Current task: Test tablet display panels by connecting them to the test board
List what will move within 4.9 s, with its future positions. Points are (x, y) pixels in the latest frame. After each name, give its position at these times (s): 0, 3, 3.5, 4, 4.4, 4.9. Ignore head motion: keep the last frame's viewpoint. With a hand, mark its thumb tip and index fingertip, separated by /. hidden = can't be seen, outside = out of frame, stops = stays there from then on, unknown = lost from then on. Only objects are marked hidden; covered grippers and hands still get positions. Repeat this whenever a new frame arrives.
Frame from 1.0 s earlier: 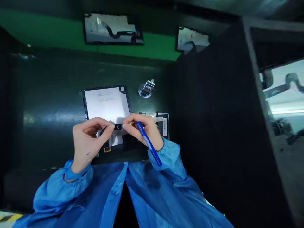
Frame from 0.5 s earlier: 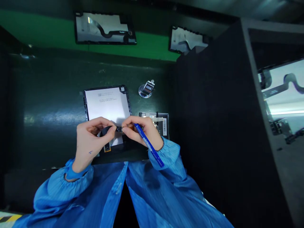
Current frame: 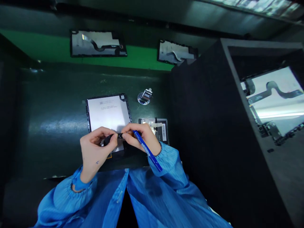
blue pen: (148, 151) hidden hidden (137, 148) (152, 161) (129, 154)
silver-backed tablet display panel: (109, 118) hidden (90, 114) (109, 131) (110, 126) (106, 123)
left hand: (115, 135)/(116, 136) outside/(49, 215) (85, 164)/(80, 139) (85, 154)/(86, 139) (87, 145)/(81, 134) (87, 145)/(85, 135)

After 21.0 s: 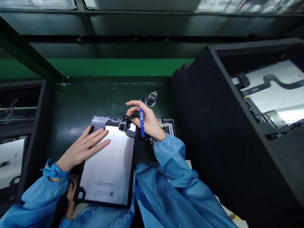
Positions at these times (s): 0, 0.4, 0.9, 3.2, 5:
blue pen: (142, 120) (144, 121) (142, 138) (155, 120) hidden
silver-backed tablet display panel: (109, 163) (107, 151) (108, 147) (9, 109) hidden
orange flex test cable: hidden (132, 129) (127, 142) (184, 137) (184, 137)
black foam tray: (270, 128) (270, 128) (270, 128) (270, 128) outside
left hand: (95, 146)/(108, 140) (95, 141)/(107, 133) (113, 140)/(118, 134) (8, 120)/outside (225, 122)/(217, 122)
right hand: (130, 117)/(126, 104) (135, 118)/(131, 109) (125, 138)/(127, 134) (146, 113)/(143, 102) unknown

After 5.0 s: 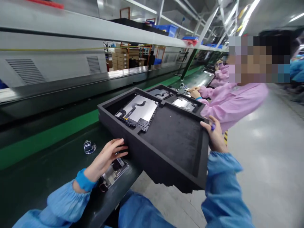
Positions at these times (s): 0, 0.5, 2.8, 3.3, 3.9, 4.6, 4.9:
blue pen: (212, 126) (231, 132) (127, 144) (127, 149) (129, 147) (132, 141) (131, 140)
black foam tray: (156, 130) (153, 136) outside outside outside outside outside
left hand: (124, 139)/(124, 140) (124, 139)/(129, 139) outside unknown
right hand: (205, 121)/(208, 110) (209, 122)/(204, 129) (118, 148)/(111, 138) (115, 152)/(110, 144) (116, 148)/(114, 149) (123, 142)/(121, 143) (124, 142)/(122, 144)

